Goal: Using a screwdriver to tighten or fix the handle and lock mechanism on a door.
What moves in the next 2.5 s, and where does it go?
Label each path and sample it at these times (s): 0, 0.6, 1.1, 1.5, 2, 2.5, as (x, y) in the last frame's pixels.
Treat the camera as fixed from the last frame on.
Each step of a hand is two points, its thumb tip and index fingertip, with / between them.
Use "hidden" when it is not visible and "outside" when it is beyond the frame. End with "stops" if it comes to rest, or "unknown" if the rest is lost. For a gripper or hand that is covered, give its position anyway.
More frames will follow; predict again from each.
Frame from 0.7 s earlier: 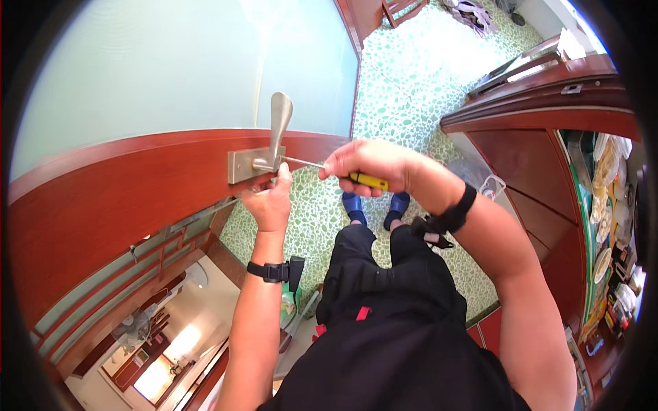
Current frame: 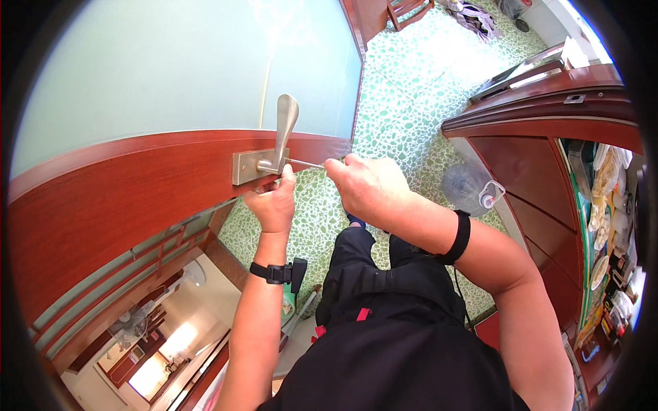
yellow and black screwdriver: (339, 172) (337, 179) (346, 178) (340, 174) (340, 170) (353, 169)
left hand: (285, 165)/(278, 164) (290, 168)/(280, 166) (291, 169)/(281, 166) (293, 166)/(284, 165) (292, 165)/(285, 160) (299, 161)/(294, 159)
right hand: (339, 180)/(339, 172) (332, 184)/(328, 181) (335, 168)/(331, 184) (338, 181)/(342, 179) (333, 170)/(341, 170) (340, 167)/(341, 180)

